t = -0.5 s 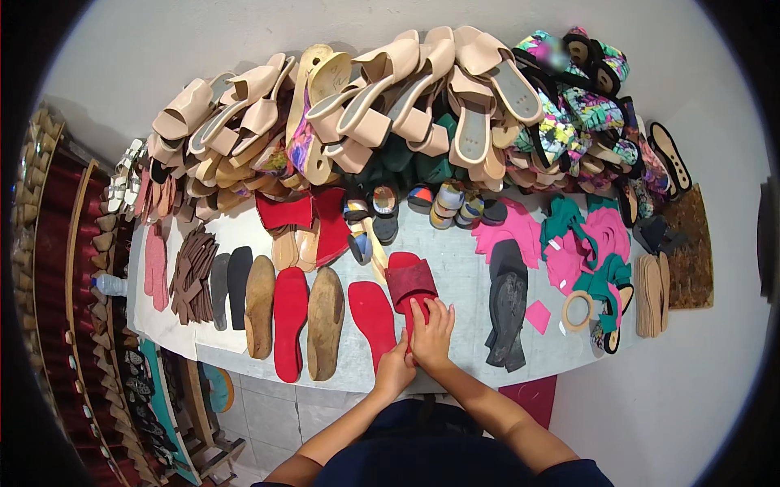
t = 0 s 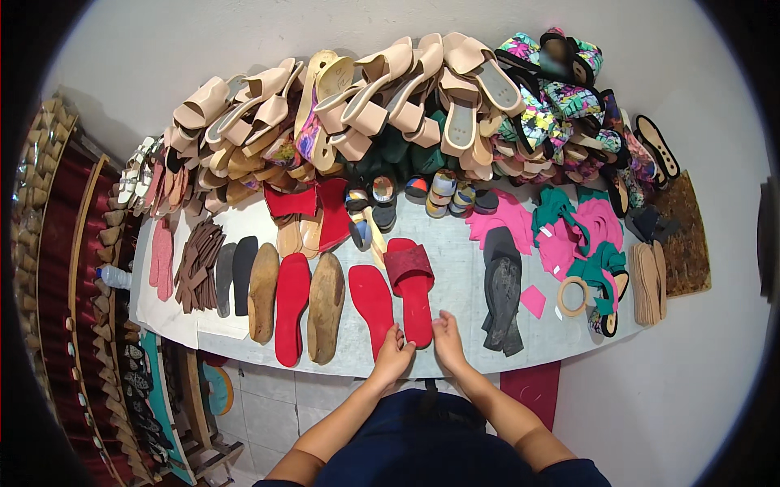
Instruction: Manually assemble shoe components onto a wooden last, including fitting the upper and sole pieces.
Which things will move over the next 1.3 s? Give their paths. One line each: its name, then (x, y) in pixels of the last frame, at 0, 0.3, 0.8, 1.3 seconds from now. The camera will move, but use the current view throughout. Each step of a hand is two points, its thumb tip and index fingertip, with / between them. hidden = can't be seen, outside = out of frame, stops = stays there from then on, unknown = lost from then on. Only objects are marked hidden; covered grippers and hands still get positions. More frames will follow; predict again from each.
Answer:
red slide sandal with dark red strap: (412, 290) (415, 292) (420, 287) (452, 290)
left hand: (414, 342)/(398, 323) (422, 340)/(415, 326) (426, 334)/(407, 327) (447, 355)/(439, 332)
right hand: (436, 320)/(443, 311) (419, 324)/(429, 315) (427, 329)/(421, 320) (472, 291)/(456, 270)

